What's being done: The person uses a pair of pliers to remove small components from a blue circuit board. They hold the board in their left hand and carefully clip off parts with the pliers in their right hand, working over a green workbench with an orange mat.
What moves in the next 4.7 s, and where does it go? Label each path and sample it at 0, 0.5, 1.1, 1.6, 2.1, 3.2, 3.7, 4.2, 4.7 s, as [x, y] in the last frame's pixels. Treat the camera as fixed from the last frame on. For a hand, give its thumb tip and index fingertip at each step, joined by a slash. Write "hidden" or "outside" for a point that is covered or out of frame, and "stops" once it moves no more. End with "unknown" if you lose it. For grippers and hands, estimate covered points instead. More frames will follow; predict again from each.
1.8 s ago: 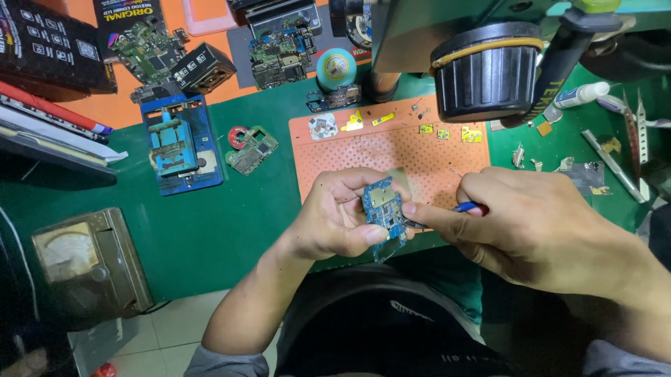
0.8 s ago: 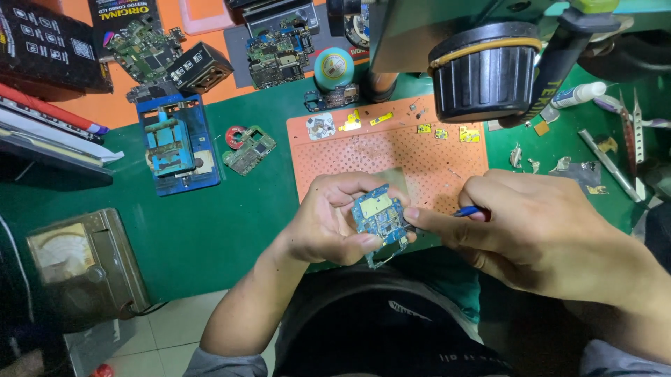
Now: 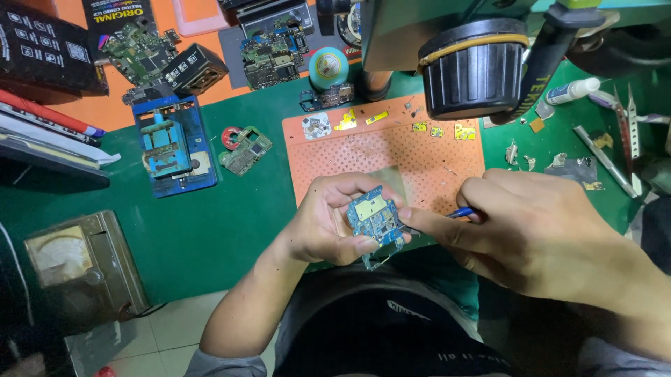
blue circuit board: [375, 222] [379, 224] [381, 224] [368, 247] [359, 211] [362, 205] stops
blue-handled cutting pliers: [458, 215] [461, 216] [462, 216] [477, 231] [417, 210] [412, 207] [407, 206] stops
left hand: [374, 243]/[393, 202] [375, 241]/[396, 205] [379, 244]/[398, 207] [374, 267]/[367, 214] [371, 227]/[353, 191] [373, 225]/[369, 212] [371, 222]/[372, 210] stops
right hand: [451, 237]/[410, 217] [455, 248]/[413, 220] [457, 249]/[415, 221] [466, 243]/[453, 190] [422, 224]/[421, 201] [409, 211]/[408, 190] [402, 212]/[403, 191] [400, 213]/[396, 191] [409, 215]/[399, 189]

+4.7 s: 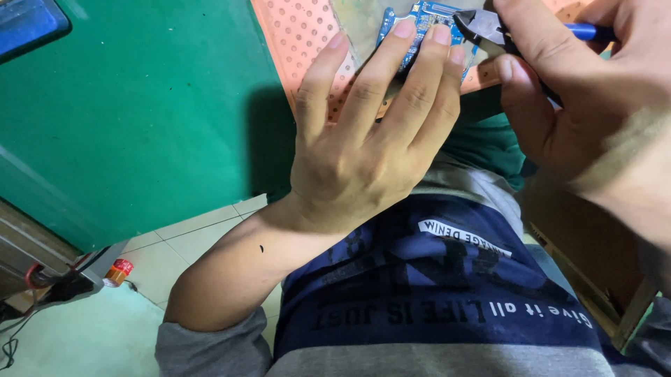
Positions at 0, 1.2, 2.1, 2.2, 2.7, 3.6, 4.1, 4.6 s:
blue circuit board: [425, 38] [426, 37] [428, 30] [426, 26] [431, 24] [419, 26] [414, 28] [415, 31]
blue-handled cutting pliers: [510, 40] [517, 35] [507, 23] [500, 14] [521, 24] [498, 38] [493, 42] [493, 43]
translucent grey-beige sheet: [398, 10] [398, 10] [398, 10] [398, 10] [398, 10] outside outside outside
left hand: [460, 65]/[454, 53] [453, 66]/[460, 49] [454, 69]/[461, 50] [455, 70]/[462, 48] [466, 79]/[465, 48] [449, 76]/[441, 67] [439, 73]/[435, 76] [441, 74]/[436, 77]
right hand: [521, 50]/outside [517, 51]/outside [510, 41]/outside [508, 37]/outside [518, 39]/outside [496, 48]/outside [495, 50]/[491, 3] [499, 50]/[492, 3]

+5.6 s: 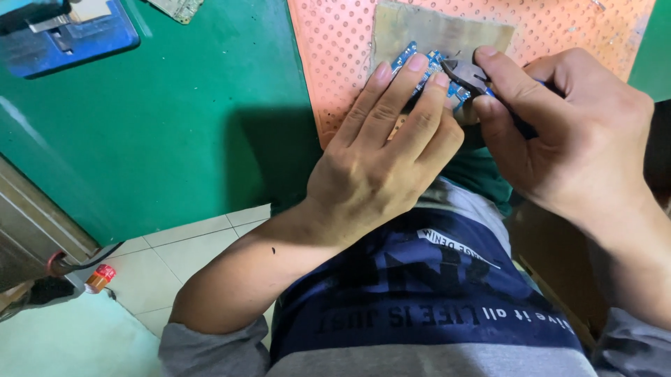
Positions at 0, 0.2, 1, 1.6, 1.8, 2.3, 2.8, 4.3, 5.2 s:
blue circuit board: [430, 75] [430, 77] [430, 76] [434, 74] [438, 76] [439, 102] [440, 105] [404, 74] [447, 83]
blue-handled cutting pliers: [488, 88] [487, 89] [490, 90] [495, 85] [504, 92] [510, 112] [511, 116] [486, 114] [507, 109]
translucent grey-beige sheet: [442, 44] [442, 44] [442, 44] [442, 44] [442, 44] [442, 44] [442, 44] [434, 56] [456, 60]
left hand: [453, 111]/[444, 113] [450, 112]/[445, 112] [446, 115]/[444, 110] [456, 113]/[448, 109] [449, 123]/[447, 118] [447, 139]/[435, 83] [444, 149]/[438, 83] [405, 111]/[411, 52] [438, 74]/outside
right hand: [491, 95]/[489, 60] [493, 93]/[490, 60] [495, 95]/[492, 59] [497, 94]/[497, 56] [507, 99]/[507, 60] [502, 112]/[506, 81] [500, 118]/[504, 87] [479, 114]/[484, 87] [501, 105]/[504, 81]

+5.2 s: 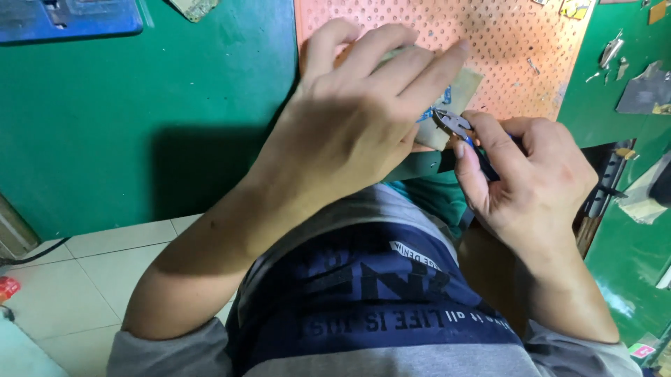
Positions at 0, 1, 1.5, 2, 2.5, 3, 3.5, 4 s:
blue circuit board: [432, 107] [428, 87] [432, 85] [431, 91] [425, 91] [427, 89] [430, 87] [443, 87]
blue-handled cutting pliers: [471, 137] [469, 130] [484, 125] [486, 128] [470, 132] [484, 112] [490, 105] [480, 126]
translucent grey-beige sheet: [449, 96] [449, 96] [449, 96] [438, 79] stops
left hand: [425, 99]/[455, 42] [428, 111]/[423, 69] [425, 109]/[431, 68] [426, 106]/[429, 56] [407, 107]/[423, 45] [404, 100]/[420, 54] [407, 105]/[421, 54] [416, 111]/[448, 54]
right hand: [466, 133]/[470, 114] [465, 132]/[471, 108] [474, 134]/[491, 103] [470, 122]/[493, 99] [459, 113]/[456, 107] [463, 97]/[481, 90] [466, 92]/[482, 92] [479, 106]/[474, 99]

